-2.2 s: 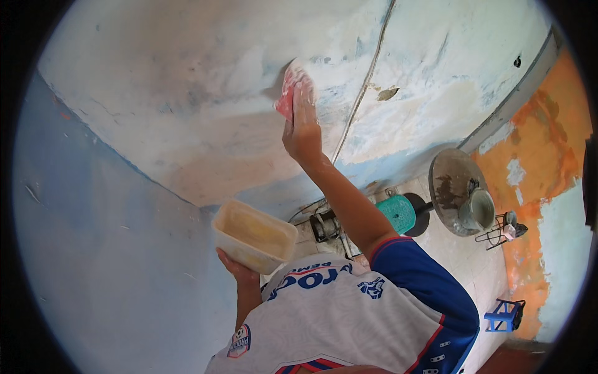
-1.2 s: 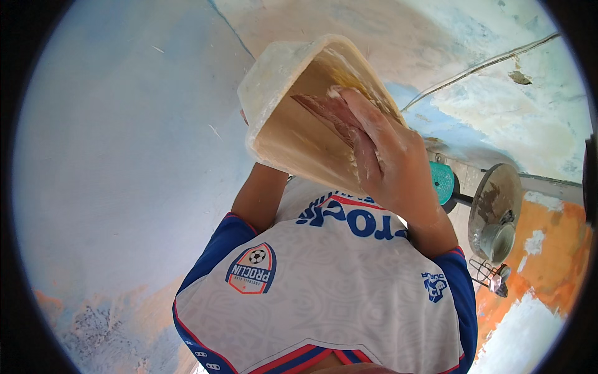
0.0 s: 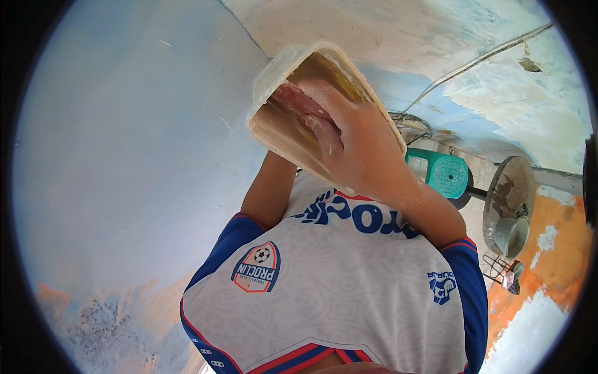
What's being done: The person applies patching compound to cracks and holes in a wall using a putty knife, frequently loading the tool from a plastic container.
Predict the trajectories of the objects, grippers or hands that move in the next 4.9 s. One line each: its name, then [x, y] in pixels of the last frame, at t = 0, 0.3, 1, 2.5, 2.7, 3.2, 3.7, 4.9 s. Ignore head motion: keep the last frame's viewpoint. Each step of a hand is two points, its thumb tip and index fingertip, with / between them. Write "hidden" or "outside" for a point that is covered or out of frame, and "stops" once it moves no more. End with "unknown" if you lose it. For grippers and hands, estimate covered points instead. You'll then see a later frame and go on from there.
red plastic putty scraper: [299, 105] [319, 117] [436, 75] hidden [473, 33] [484, 24] [481, 27] [497, 3]
rectangular plastic container of compound: hidden hidden [342, 102] [311, 74] [314, 71] [331, 88] [330, 90] [337, 96]
right hand: [316, 121]/[303, 87] [332, 132]/[317, 96] [461, 84]/[450, 59] [521, 31]/[520, 5] [478, 53]/[475, 31] [489, 51]/[487, 24] [489, 53]/[487, 26] [488, 33]/[488, 6]

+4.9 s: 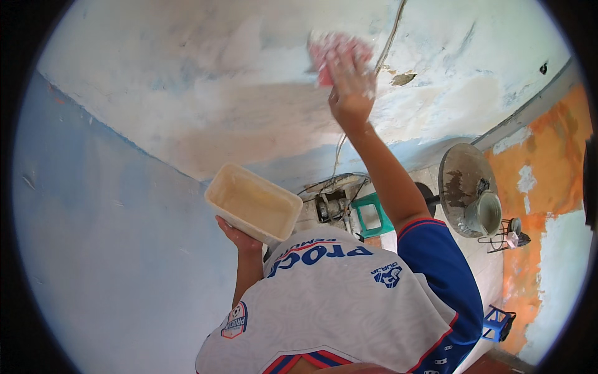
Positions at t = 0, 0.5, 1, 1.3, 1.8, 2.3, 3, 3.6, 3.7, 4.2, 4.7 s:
red plastic putty scraper: [336, 54] [347, 36] outside [344, 60] [333, 75] outside [324, 39] [338, 47] [370, 22] outside [358, 5]
rectangular plastic container of compound: [253, 204] [253, 195] [254, 199] [249, 206] [246, 215] [239, 210] [236, 201] [232, 203] [234, 201] stops
left hand: [216, 218]/[230, 196] [217, 209]/[232, 187] [218, 212]/[233, 190] [214, 221]/[228, 198] [212, 230]/[227, 208] [204, 221]/[219, 200] [200, 209]/[217, 190] stops
right hand: [340, 89]/[327, 65] [357, 63]/[343, 37] [375, 27]/outside [359, 83]/[343, 59] [352, 94]/[336, 74] [379, 21]/outside [329, 64]/[332, 36] [340, 69]/[339, 40] [358, 53]/[362, 25] [378, 29]/outside [370, 40]/[350, 13]

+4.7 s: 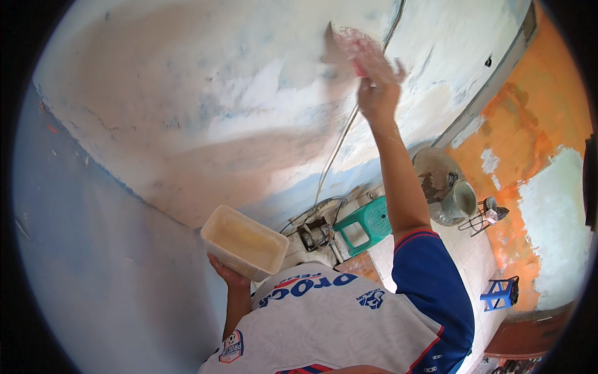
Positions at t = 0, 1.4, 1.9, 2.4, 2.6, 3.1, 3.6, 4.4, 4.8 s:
red plastic putty scraper: [356, 49] [386, 21] [404, 7] [398, 34] [374, 16] [359, 20] [363, 18] [360, 17] [361, 10]
rectangular plastic container of compound: [244, 243] [247, 245] [248, 246] [254, 240] [260, 233] [269, 231] [275, 227] [263, 218] [260, 216]
left hand: [207, 255]/[221, 236] [212, 257]/[227, 238] [214, 260]/[226, 239] [220, 255]/[231, 234] [225, 250]/[236, 228] [234, 247]/[245, 226] [238, 240]/[251, 221] [224, 218]/[241, 205] [218, 215]/[237, 202]
right hand: [364, 77]/[352, 56] [392, 49]/[384, 24] [401, 35]/[402, 18] [389, 55]/[399, 35] [371, 47]/[376, 28] [356, 50]/[372, 26] [353, 45]/[368, 27] [357, 41]/[367, 21] [359, 39]/[371, 18]

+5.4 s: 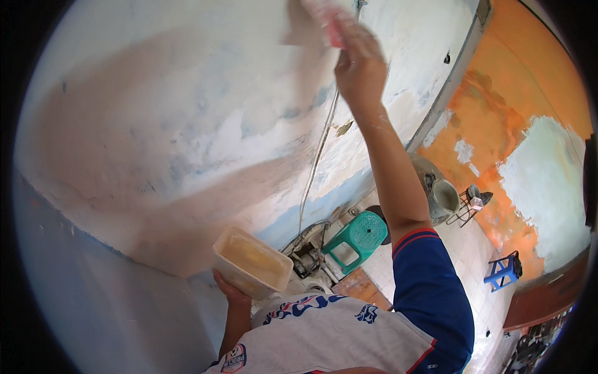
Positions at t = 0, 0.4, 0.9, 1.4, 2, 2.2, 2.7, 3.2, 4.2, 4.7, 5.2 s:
red plastic putty scraper: [329, 21] [329, 84] [305, 141] [290, 112] [305, 5] outside outside [306, 131] [376, 5] outside [277, 141]
rectangular plastic container of compound: [252, 263] [262, 261] [279, 270] [292, 267] [292, 269] [292, 270] [292, 272] [290, 276] [270, 284] [259, 282] [269, 279]
left hand: [212, 270]/[226, 254] [225, 276]/[236, 255] [250, 294]/[254, 272] [265, 297]/[264, 270] unknown
right hand: [344, 49]/[343, 22] [341, 104]/[335, 79] [327, 152]/[318, 135] [310, 124]/[298, 107] unknown

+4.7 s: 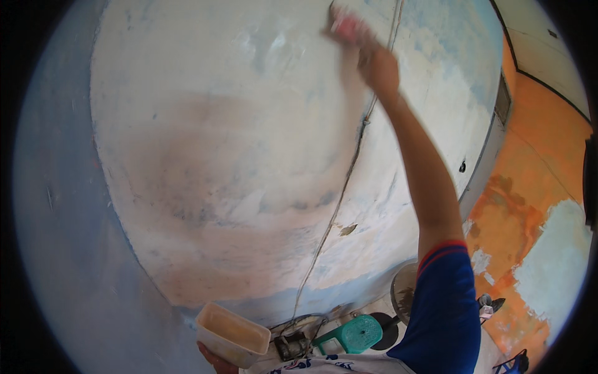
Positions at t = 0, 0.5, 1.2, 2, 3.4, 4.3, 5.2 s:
red plastic putty scraper: [349, 26] [280, 223] [297, 96] [257, 211] [244, 236] [254, 237] [219, 285]
rectangular plastic container of compound: [233, 335] [242, 336] [228, 339] [232, 347] [227, 348] [227, 348] [219, 353]
left hand: [198, 342]/[212, 328] [202, 343]/[218, 328] [193, 347]/[206, 329] [195, 356]/[208, 341] [191, 356]/[202, 341] [190, 358]/[202, 342] [189, 366]/[196, 348]
right hand: [367, 52]/[359, 34] [308, 228]/[294, 217] [319, 124]/[310, 105] [270, 229]/[258, 219] [264, 244]/[250, 236] [271, 248]/[257, 241] [231, 293]/[225, 282]

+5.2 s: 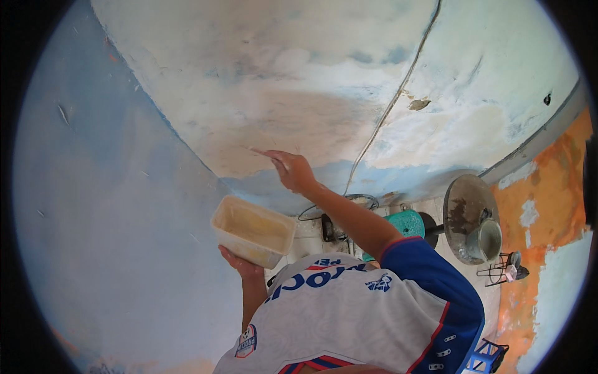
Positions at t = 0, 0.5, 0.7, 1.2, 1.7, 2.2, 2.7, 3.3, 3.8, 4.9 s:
red plastic putty scraper: [263, 152] [332, 159] [340, 180] [308, 211] [352, 198] [431, 173] [438, 174] [425, 196] [426, 203] [407, 218]
rectangular plastic container of compound: [253, 231] [270, 194] [277, 186] [289, 207] [328, 199] [356, 196] [383, 199] [387, 205] [384, 206] [398, 221]
left hand: [218, 246]/[231, 224] [218, 200]/[236, 172] [222, 199]/[240, 166] [226, 216]/[244, 182] [269, 205]/[289, 170] [315, 199]/[342, 178] [358, 197]/[376, 192] [360, 200]/[378, 199] [358, 201]/[376, 200] [375, 191]/[391, 193]
right hand: [275, 161]/[269, 149] [348, 177]/[345, 155] [346, 200]/[347, 185] [332, 222]/[326, 199] [366, 209]/[366, 192] [442, 185]/[448, 165] [448, 185]/[455, 173] [438, 197]/[435, 196] [443, 195]/[435, 190] [427, 215]/[412, 214]

